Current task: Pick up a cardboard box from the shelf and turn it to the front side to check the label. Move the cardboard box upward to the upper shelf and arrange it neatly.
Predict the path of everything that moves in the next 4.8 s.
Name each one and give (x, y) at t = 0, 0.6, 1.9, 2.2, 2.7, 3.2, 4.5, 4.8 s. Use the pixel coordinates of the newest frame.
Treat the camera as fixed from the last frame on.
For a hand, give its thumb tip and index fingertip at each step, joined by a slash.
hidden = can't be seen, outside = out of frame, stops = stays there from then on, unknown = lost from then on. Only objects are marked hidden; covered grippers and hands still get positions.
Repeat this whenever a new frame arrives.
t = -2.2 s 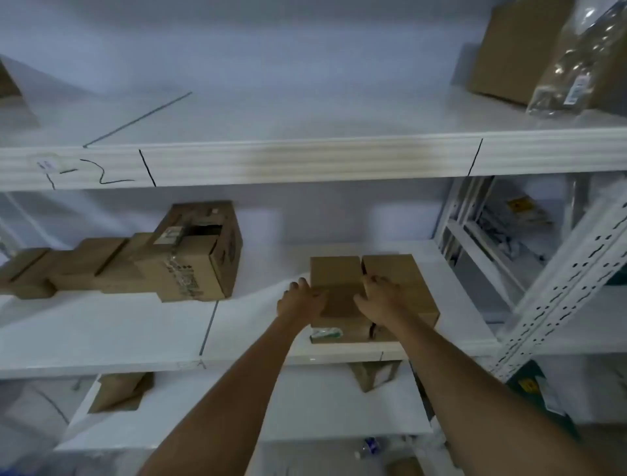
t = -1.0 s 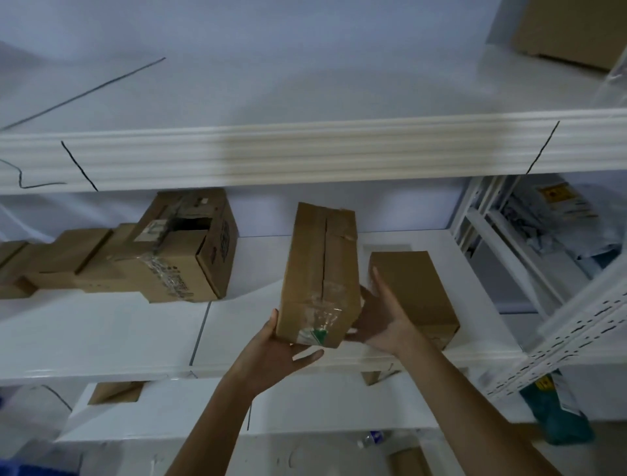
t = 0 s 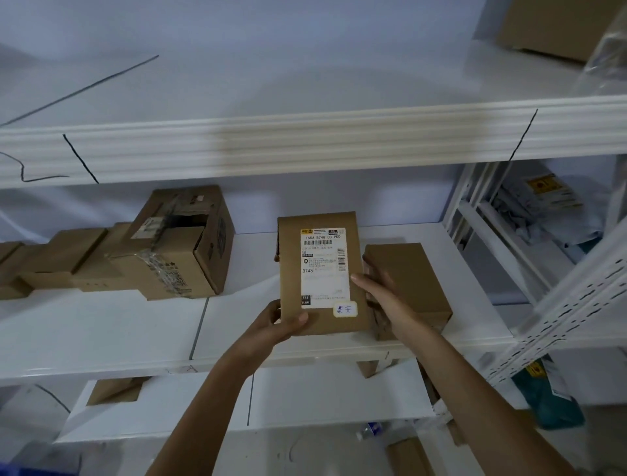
cardboard box with green-striped tape: (320, 274) (330, 281) outside outside hidden outside outside outside
left hand: (307, 314)/(298, 297) (301, 297)/(302, 294) outside outside unknown
right hand: (346, 277)/(357, 255) (355, 283)/(363, 264) outside outside unknown

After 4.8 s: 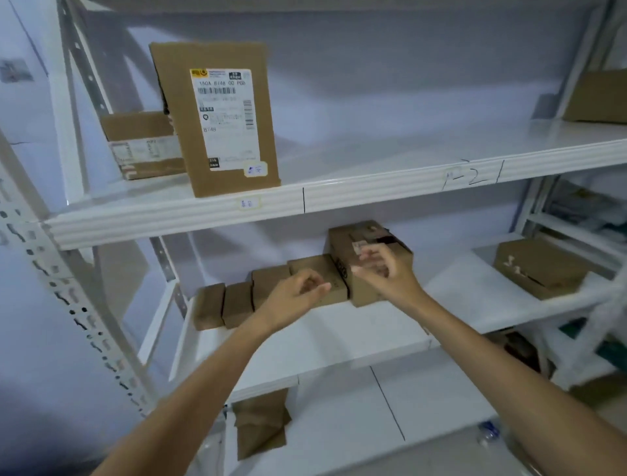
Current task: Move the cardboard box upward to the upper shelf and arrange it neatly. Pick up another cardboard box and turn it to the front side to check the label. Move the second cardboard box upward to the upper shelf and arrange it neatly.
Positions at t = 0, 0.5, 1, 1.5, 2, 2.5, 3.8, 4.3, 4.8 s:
plain cardboard box with shipping label: (541, 267) (541, 267) (541, 267) (546, 257) (539, 260) (537, 245) (561, 250) (567, 273) (516, 228)
left hand: (331, 285)/(325, 287) (508, 274)/(493, 277) (573, 269)/(552, 275) (536, 249)/(508, 262) (541, 249)/(515, 267) (531, 243)/(530, 251) (598, 258)/(540, 263) (589, 285)/(527, 268) (534, 266)/(473, 226)
right hand: (352, 270)/(358, 257) (537, 291)/(539, 275) outside (580, 253)/(584, 249) (557, 245)/(552, 251) (573, 232)/(559, 245) (584, 241)/(557, 241) (609, 265)/(571, 241) (582, 233)/(531, 182)

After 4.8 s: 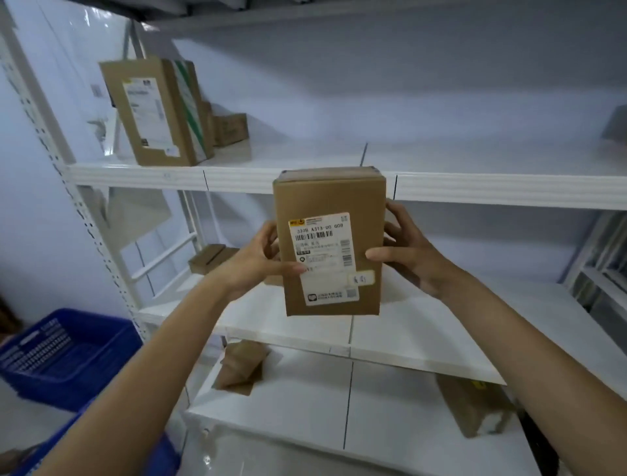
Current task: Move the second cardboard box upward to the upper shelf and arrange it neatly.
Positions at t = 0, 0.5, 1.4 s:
plain cardboard box with shipping label: (330, 242) (321, 89) (334, 118)
left hand: (300, 275)/(299, 231) (289, 115)/(286, 80) (310, 135)/(311, 112)
right hand: (369, 261)/(370, 203) (348, 100)/(356, 57) (348, 120)/(359, 96)

